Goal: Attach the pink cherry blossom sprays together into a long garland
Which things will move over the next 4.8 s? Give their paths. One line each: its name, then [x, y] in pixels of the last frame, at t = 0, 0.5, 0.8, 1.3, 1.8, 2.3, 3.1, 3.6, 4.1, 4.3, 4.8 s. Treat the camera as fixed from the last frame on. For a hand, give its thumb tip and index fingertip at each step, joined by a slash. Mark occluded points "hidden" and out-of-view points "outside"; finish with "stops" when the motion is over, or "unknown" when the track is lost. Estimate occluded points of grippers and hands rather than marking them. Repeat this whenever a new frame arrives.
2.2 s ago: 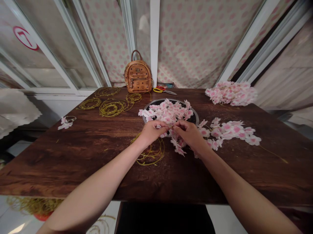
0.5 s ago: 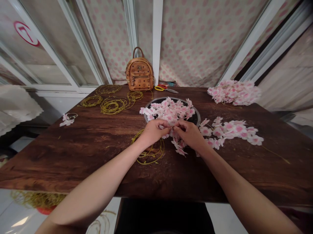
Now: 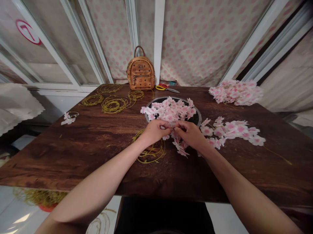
pink blossom garland with coiled green stem: [179, 140] [179, 141] [179, 141] [179, 141] [180, 142] [180, 143] [179, 138] [181, 137] [182, 140] [182, 143] [183, 148]
left hand: [171, 130]/[172, 131] [172, 131]/[172, 132] [172, 132]/[172, 133] [172, 130]/[172, 130] [173, 132]/[173, 132] [172, 130]/[172, 130] [169, 121]/[165, 130] [165, 121]/[167, 123] [170, 127]/[171, 129] [171, 127]/[173, 129] [165, 121]/[166, 124]
right hand: [176, 129]/[175, 133] [177, 130]/[176, 134] [177, 131]/[177, 134] [176, 131]/[177, 134] [176, 131]/[178, 134] [176, 130]/[177, 134] [180, 127]/[176, 128] [182, 127]/[179, 127] [179, 125]/[181, 130] [177, 129]/[177, 133] [175, 136]/[175, 138]

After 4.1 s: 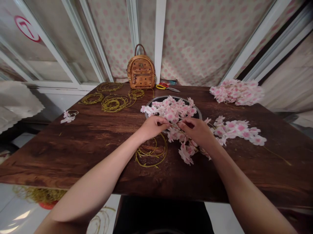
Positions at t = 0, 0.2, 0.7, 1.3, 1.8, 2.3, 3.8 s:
pink blossom garland with coiled green stem: [182, 139] [182, 143] [183, 148] [184, 149] [184, 149] [184, 150] [184, 142]
left hand: [171, 126]/[172, 128] [171, 126]/[173, 128] [165, 120]/[166, 123] [168, 126]/[163, 130] [171, 127]/[173, 127] [174, 130]/[176, 127] [173, 125]/[173, 126]
right hand: [179, 124]/[181, 129] [177, 128]/[177, 132] [175, 135]/[175, 137] [176, 138]/[177, 141] [176, 137]/[178, 141] [175, 137]/[174, 140] [177, 128]/[176, 132]

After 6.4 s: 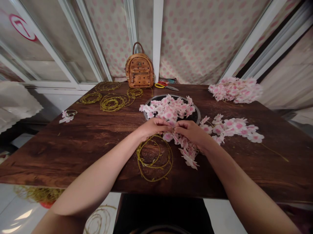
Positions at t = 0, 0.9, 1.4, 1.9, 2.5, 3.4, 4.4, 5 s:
left hand: [172, 130]/[172, 129] [172, 129]/[172, 130] [171, 129]/[172, 129] [171, 130]/[172, 130] [171, 127]/[172, 127] [168, 124]/[169, 126] [171, 126]/[172, 128] [163, 122]/[164, 120]
right hand: [175, 130]/[177, 134] [175, 130]/[176, 134] [175, 129]/[176, 133] [174, 130]/[175, 134] [176, 129]/[177, 132] [182, 123]/[182, 127] [180, 120]/[177, 119] [178, 124]/[176, 127]

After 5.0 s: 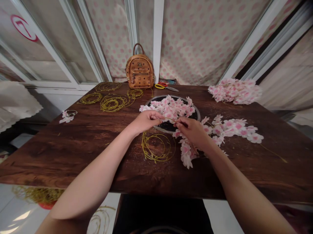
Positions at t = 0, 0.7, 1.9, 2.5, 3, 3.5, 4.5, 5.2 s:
pink blossom garland with coiled green stem: [185, 144] [186, 149] [186, 152] [185, 152] stops
small pale pink blossom cluster: [144, 109] [144, 109] [152, 104] [152, 103] [146, 107] [140, 110] stops
small pink blossom sprig: hidden hidden [152, 112] [150, 120] [153, 128] [153, 127] [167, 139] [168, 139]
left hand: [163, 122]/[164, 120] [157, 122]/[150, 126] [152, 115]/[156, 111] [154, 104]/[155, 104] [158, 118]/[160, 105] [159, 120]/[150, 123] [168, 131]/[169, 133] [173, 131]/[168, 136]
right hand: [178, 124]/[176, 128] [174, 131]/[173, 136] [173, 134]/[173, 139] [173, 134]/[172, 139] [173, 134]/[172, 139] [173, 132]/[172, 136] [173, 127]/[173, 133] [172, 127]/[174, 133]

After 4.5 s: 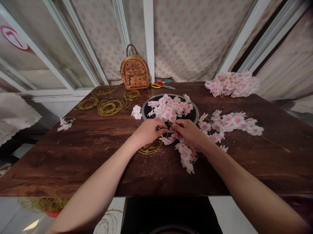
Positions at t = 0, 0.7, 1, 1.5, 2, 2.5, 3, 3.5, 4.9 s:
small pink blossom sprig: [166, 139] [168, 139] [169, 135] [169, 131] stops
left hand: [167, 131]/[168, 132] [171, 130]/[167, 135] [169, 128]/[170, 131] [170, 124]/[170, 125] [170, 124]/[171, 125] [170, 123]/[171, 124] stops
right hand: [172, 126]/[172, 132] [171, 126]/[173, 132] [173, 124]/[173, 130] [173, 124]/[175, 131] [174, 122]/[176, 129] stops

